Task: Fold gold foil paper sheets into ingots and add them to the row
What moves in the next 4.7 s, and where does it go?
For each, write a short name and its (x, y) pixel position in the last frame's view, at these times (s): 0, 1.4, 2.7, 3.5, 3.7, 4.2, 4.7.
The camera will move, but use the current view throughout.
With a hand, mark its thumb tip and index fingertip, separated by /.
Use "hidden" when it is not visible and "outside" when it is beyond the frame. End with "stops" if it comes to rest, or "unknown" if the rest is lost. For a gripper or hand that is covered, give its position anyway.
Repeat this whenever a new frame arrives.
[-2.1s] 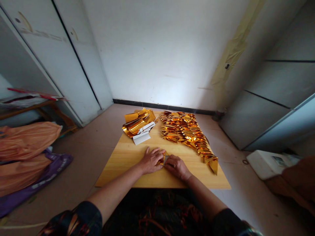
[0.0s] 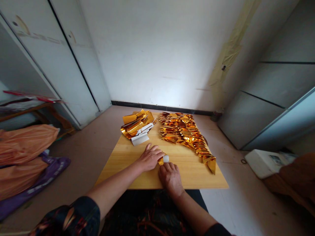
left hand: (159, 158)/(166, 157) (161, 160)/(160, 161) (158, 156)/(161, 155) (158, 157)/(162, 156) (158, 157)/(162, 155) (159, 157)/(163, 157) (161, 163)/(164, 163)
right hand: (161, 170)/(161, 172) (167, 164)/(168, 167) (173, 159)/(171, 160) (173, 159)/(171, 159) (172, 159)/(170, 160) (173, 160)/(170, 161) (172, 157)/(171, 159)

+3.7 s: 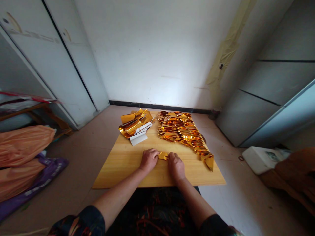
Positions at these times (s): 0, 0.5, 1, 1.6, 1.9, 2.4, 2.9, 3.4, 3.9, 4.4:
left hand: (157, 155)/(161, 154) (158, 155)/(162, 155) (160, 161)/(163, 161) (163, 162)/(166, 161) (162, 164)/(166, 161) (161, 164)/(165, 162) (162, 164)/(164, 165) (161, 164)/(162, 163) (158, 165)/(159, 163) (158, 165)/(159, 163)
right hand: (171, 157)/(169, 158) (171, 158)/(169, 160) (171, 155)/(170, 157) (172, 155)/(171, 156) (168, 157)/(170, 156) (170, 157)/(170, 156) (173, 155)/(171, 155) (167, 157)/(164, 158) (162, 163)/(164, 158) (170, 158)/(166, 156)

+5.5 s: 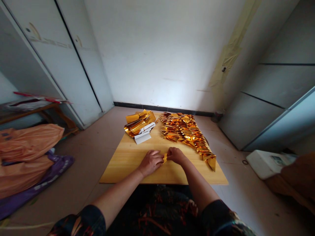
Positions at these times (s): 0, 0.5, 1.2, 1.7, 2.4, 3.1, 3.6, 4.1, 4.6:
folded gold foil ingot: (165, 158) (163, 158) (164, 158) (167, 157) (165, 155) (161, 151) stops
left hand: (162, 163)/(164, 163) (161, 168)/(162, 169) (163, 162)/(165, 163) (165, 163)/(165, 163) (160, 155)/(165, 153) (162, 154)/(157, 141) (161, 155)/(157, 141) (161, 156)/(156, 140) (162, 153)/(156, 140)
right hand: (169, 158)/(169, 156) (163, 161)/(167, 154) (166, 154)/(168, 153) (172, 152)/(170, 151) (170, 156)/(168, 157) (166, 154)/(166, 156) stops

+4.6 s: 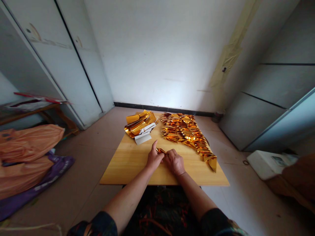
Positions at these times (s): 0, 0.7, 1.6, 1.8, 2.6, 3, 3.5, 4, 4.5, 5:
folded gold foil ingot: (161, 151) (162, 154) (163, 151) (163, 151) (180, 141) (191, 127) (190, 125) (191, 125) hidden hidden
left hand: (163, 154)/(156, 141) (161, 156)/(160, 142) (159, 150)/(151, 139) (160, 150)/(151, 139) (162, 151)/(154, 140) (160, 157)/(160, 147) (160, 160)/(162, 151) (160, 160)/(163, 153) (160, 160)/(163, 152) (140, 134)/(141, 131)
right hand: (167, 154)/(166, 156) (166, 154)/(165, 156) (168, 154)/(168, 151) (171, 153)/(171, 152) (184, 140)/(186, 142) (192, 127)/(192, 128) (194, 127)/(193, 126) (193, 127)/(193, 127) (191, 125)/(190, 125) (170, 153)/(171, 158)

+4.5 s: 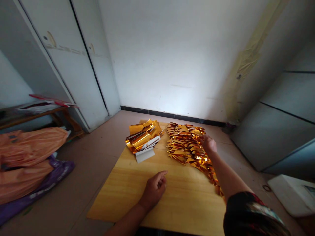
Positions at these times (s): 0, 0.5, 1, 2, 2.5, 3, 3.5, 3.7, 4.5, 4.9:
white-backed gold foil sheet: hidden hidden (141, 138) (168, 168) (170, 170) (169, 170) (165, 176) (164, 176) (171, 173) (171, 185)
white-backed gold foil sheet: hidden hidden (141, 136) (165, 169) (155, 168) (140, 128) (148, 140) (149, 141) (150, 144) hidden
left hand: (164, 184)/(168, 173) (143, 147)/(144, 143) (143, 147)/(142, 150) (160, 166)/(160, 161) (152, 163)/(149, 163) (136, 136)/(140, 130) (143, 147)/(148, 138) (142, 146)/(148, 137) (165, 171)/(165, 167) (164, 173)/(164, 162)
right hand: (202, 139)/(201, 140) (177, 176)/(177, 182) (176, 176)/(175, 182) (177, 171)/(170, 165) (176, 176)/(173, 171) (178, 184)/(174, 176) (170, 188)/(167, 188) (169, 188)/(167, 190) (176, 184)/(174, 175) (180, 203)/(182, 184)

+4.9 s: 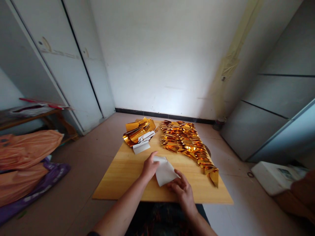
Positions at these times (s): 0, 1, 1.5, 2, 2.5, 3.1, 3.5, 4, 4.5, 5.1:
white-backed gold foil sheet: (165, 171) (163, 171) (164, 165) (163, 164) (163, 165) (164, 165) (164, 167) (164, 170) (162, 165) (162, 167)
left hand: (158, 163)/(158, 154) (162, 184)/(164, 174) (160, 169)/(162, 160) (159, 167)/(158, 153) (159, 170)/(161, 168) (154, 171)/(155, 157) (158, 175)/(160, 174) (157, 180)/(161, 180) (156, 167)/(155, 156) (156, 168)/(158, 158)
right hand: (172, 182)/(174, 169) (171, 182)/(169, 183) (170, 165)/(168, 165) (169, 161)/(169, 154) (170, 163)/(167, 165) (171, 168)/(170, 159) (171, 167)/(170, 166) (173, 174)/(171, 174) (170, 162)/(171, 155) (171, 163)/(169, 163)

